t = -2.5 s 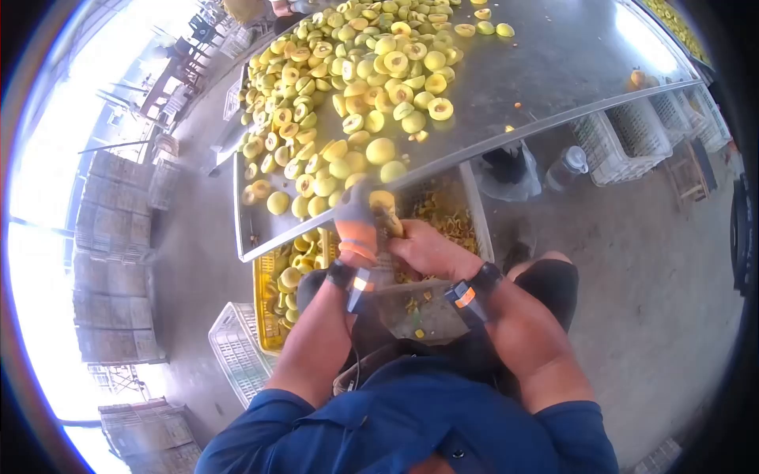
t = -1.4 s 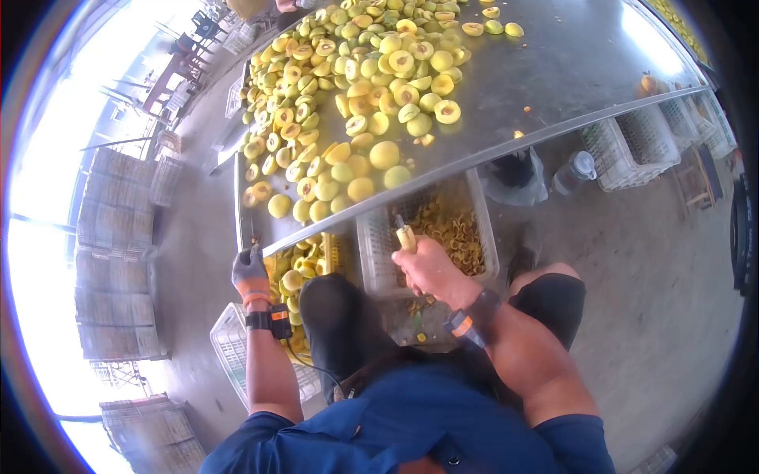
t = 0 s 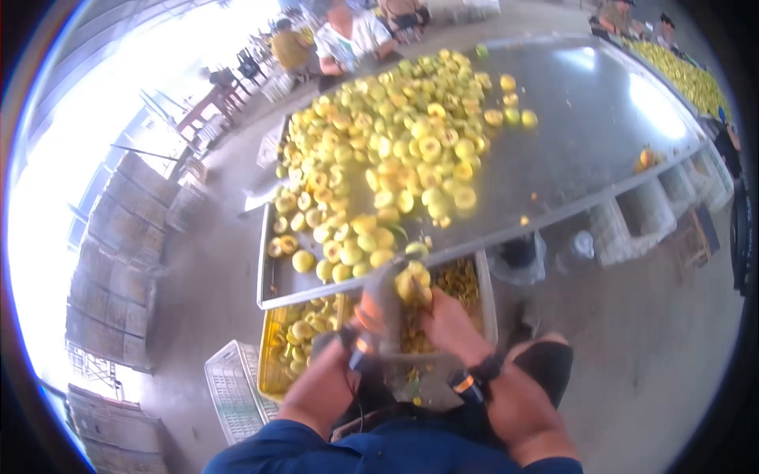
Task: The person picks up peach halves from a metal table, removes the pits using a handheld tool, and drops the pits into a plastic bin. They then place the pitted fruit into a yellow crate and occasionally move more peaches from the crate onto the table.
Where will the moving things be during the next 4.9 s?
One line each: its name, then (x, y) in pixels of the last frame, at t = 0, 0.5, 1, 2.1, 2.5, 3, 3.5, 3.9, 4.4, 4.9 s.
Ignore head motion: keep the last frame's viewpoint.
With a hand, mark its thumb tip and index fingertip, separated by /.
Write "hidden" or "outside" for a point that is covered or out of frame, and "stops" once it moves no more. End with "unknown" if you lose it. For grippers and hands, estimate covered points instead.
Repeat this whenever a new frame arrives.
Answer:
pitting tool with wooden handle: (423, 296) (412, 313) (413, 315) (403, 301) (429, 263) (432, 278) (413, 290) (410, 293) (405, 296) (395, 305)
golden peach half: (382, 258) (382, 258) (382, 258) (382, 258) (392, 246) (405, 276) (396, 277) (400, 277) (401, 277) (399, 289)
left hand: (407, 278)/(412, 261) (403, 289)/(401, 267) (401, 285)/(397, 265) (379, 225)/(367, 214) (387, 263)/(386, 243) (395, 286)/(392, 261) (385, 284)/(383, 265) (389, 276)/(389, 262) (388, 279)/(390, 258) (388, 283)/(386, 264)
right hand: (422, 308)/(423, 301) (403, 330)/(407, 337) (407, 333)/(407, 332) (401, 315)/(409, 313) (414, 274)/(410, 275) (415, 289)/(417, 280) (404, 301)/(410, 294) (399, 300)/(399, 300) (394, 304)/(395, 305) (386, 317)/(389, 323)

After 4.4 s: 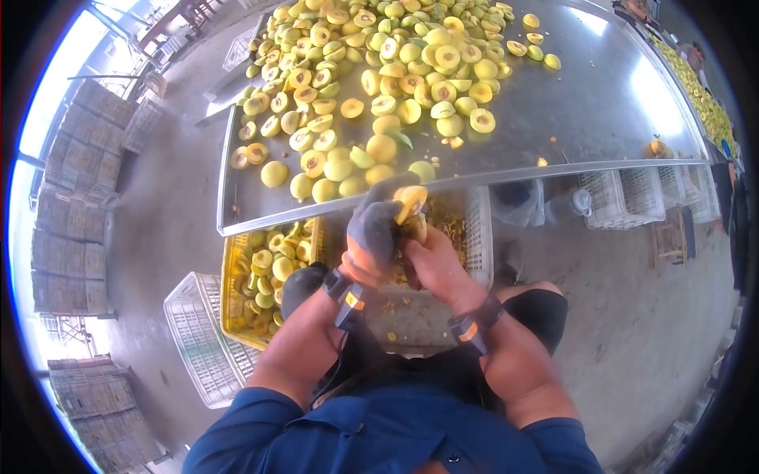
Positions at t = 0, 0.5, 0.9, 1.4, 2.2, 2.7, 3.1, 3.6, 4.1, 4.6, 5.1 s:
pitting tool with wooden handle: (416, 228) (404, 239) (406, 256) (414, 243) (405, 249) (403, 239) (433, 222) (431, 248) (422, 247) (417, 253) (403, 271)
golden peach half: (409, 203) (399, 216) (410, 227) (363, 202) hidden hidden hidden hidden hidden hidden hidden
yellow-green peach half: (338, 168) (338, 168) (338, 168) (338, 168) (338, 168) (366, 197) (395, 225) (404, 226) (398, 223) (393, 229) (373, 219)
left hand: (403, 205)/(407, 179) (395, 209)/(394, 185) (407, 210)/(414, 208) (369, 205)/(358, 181) (226, 225)/(221, 217) (345, 179)/(337, 159) (396, 253)/(397, 198) (402, 251)/(404, 207) (408, 235)/(403, 201) (410, 234)/(410, 203) (376, 201)/(373, 196)
right hand: (403, 238)/(401, 237) (393, 254)/(395, 262) (395, 276)/(391, 269) (405, 261)/(407, 266) (397, 266)/(403, 264) (397, 257)/(401, 249) (411, 232)/(403, 232) (427, 267)/(431, 253) (418, 269)/(427, 258) (412, 273)/(407, 262) (398, 287)/(406, 297)

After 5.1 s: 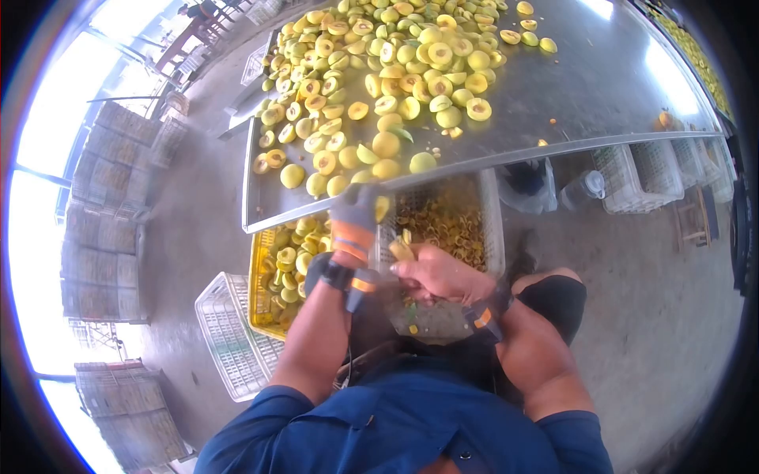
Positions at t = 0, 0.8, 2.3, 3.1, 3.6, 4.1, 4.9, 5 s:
pitting tool with wooden handle: (400, 249) (412, 225) (407, 230) (424, 242) (421, 225) (430, 203) stops
yellow-green peach half: (366, 154) (366, 154) (399, 209) (337, 219) hidden hidden hidden hidden
large golden peach half: (385, 145) (385, 145) (385, 145) (385, 145) (385, 145) (383, 162) (408, 190) (407, 197)
left hand: (376, 189)/(375, 185) (359, 152)/(351, 142) (393, 205)/(395, 185) (328, 215)/(329, 195) (383, 150)/(368, 129) (377, 160)/(380, 138) (407, 195)/(409, 174) (406, 197)/(405, 178)
right hand: (396, 264)/(403, 273) (403, 239)/(405, 238) (401, 249)/(399, 256) (421, 258)/(428, 263) (416, 238)/(423, 232) (420, 217)/(420, 213) (424, 224)/(423, 214) (427, 220)/(426, 213)

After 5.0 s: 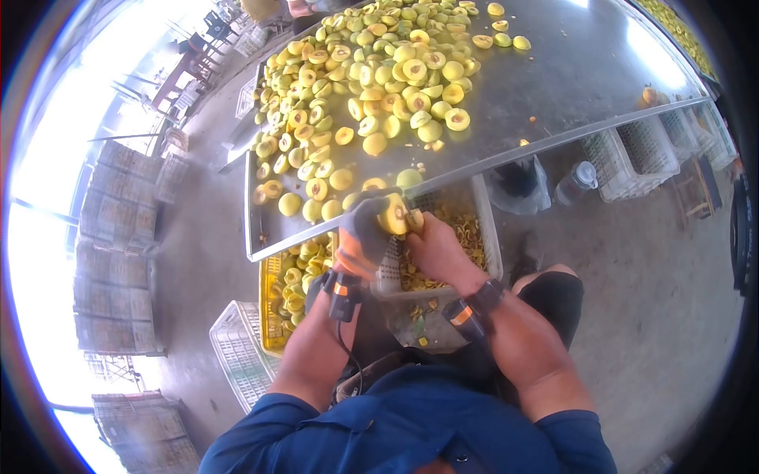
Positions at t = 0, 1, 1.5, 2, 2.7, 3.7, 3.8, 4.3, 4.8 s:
pitting tool with wooden handle: (414, 220) (409, 232) (404, 239) (418, 238) (426, 227) (422, 227) (421, 229) (426, 230) (418, 221)
large golden peach half: (394, 213) (401, 215) (406, 220) (334, 229) hidden hidden hidden hidden hidden
green leaf: hidden hidden hidden (377, 220) (414, 227) (412, 213) (405, 215) (416, 217) hidden
left hand: (390, 214)/(387, 197) (391, 208)/(388, 189) (400, 216)/(399, 195) (326, 221)/(319, 201) (405, 228)/(403, 220) (399, 224)/(398, 204) (380, 212)/(375, 193) (379, 194)/(367, 177) (372, 201)/(370, 183)
right hand: (412, 234)/(412, 227) (405, 248)/(404, 239) (397, 258)/(402, 266) (411, 263)/(417, 270) (420, 250)/(421, 257) (416, 248)/(417, 254) (417, 249)/(418, 255) (420, 246)/(423, 251) (410, 236)/(416, 232)

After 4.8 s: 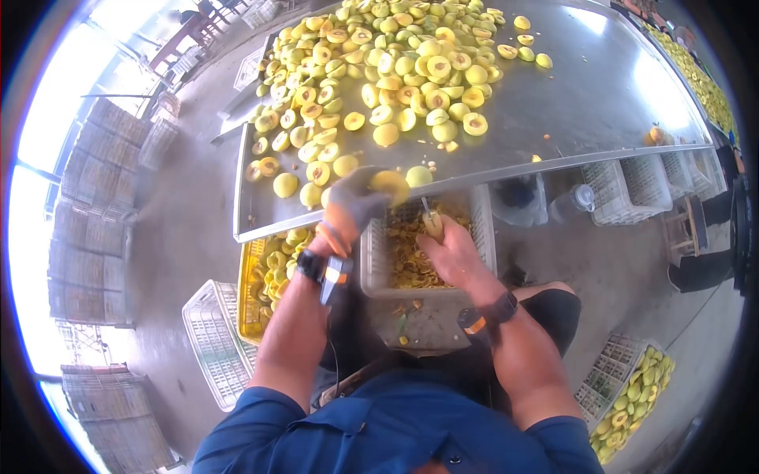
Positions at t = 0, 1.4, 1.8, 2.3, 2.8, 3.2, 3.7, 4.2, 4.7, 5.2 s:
pitting tool with wooden handle: (432, 223) (422, 229) (424, 222) (418, 233) (408, 250) (420, 248) (432, 232) (435, 222) (432, 230) (429, 234)
yellow peach half: (389, 187) (405, 210) (406, 207) (407, 210) (405, 222) (273, 247) hidden hidden hidden hidden
green peach half: (419, 178) (419, 178) (419, 178) (419, 178) (419, 178) (419, 178) (411, 185) (402, 194) (409, 212) (413, 214)
left hand: (387, 195)/(385, 175) (408, 219)/(396, 205) (402, 216)/(394, 199) (402, 218)/(397, 204) (398, 216)/(401, 191) (269, 224)/(270, 223) (437, 175)/(418, 161) (401, 205)/(409, 177) (412, 221)/(408, 183) (418, 214)/(421, 194)
right hand: (423, 237)/(426, 233) (415, 246)/(420, 239) (424, 241)/(433, 233) (412, 248)/(408, 241) (400, 270)/(400, 278) (412, 265)/(420, 275) (425, 246)/(423, 240) (430, 237)/(433, 229) (431, 247)/(436, 239) (426, 251)/(427, 241)

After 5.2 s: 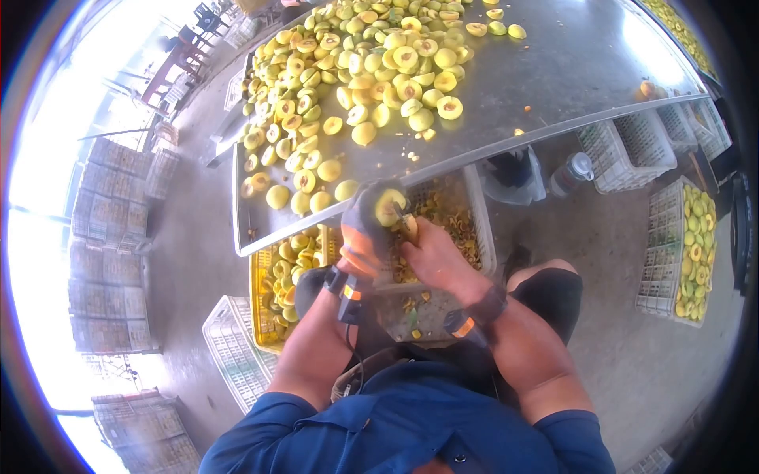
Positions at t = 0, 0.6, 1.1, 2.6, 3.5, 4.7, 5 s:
pitting tool with wooden handle: (407, 225) (406, 219) (400, 222) (392, 238) (383, 234) (386, 231) (383, 244)
green peach half: (390, 207) (398, 215) (393, 213) (365, 206) hidden hidden hidden
yellow peach half: (330, 169) (330, 169) (330, 169) (330, 169) (332, 169) (372, 216) (379, 221)
left hand: (393, 207)/(393, 187) (391, 191)/(394, 181) (390, 202)/(393, 189) (373, 195)/(368, 187) (323, 177)/(326, 155) (368, 211)/(367, 193) (387, 222)/(383, 200)
right hand: (404, 242)/(407, 233) (402, 234)/(404, 224) (395, 240)/(389, 227) (388, 261)/(391, 267) (378, 250)/(381, 248) (384, 248)/(386, 240) (376, 264)/(383, 270)

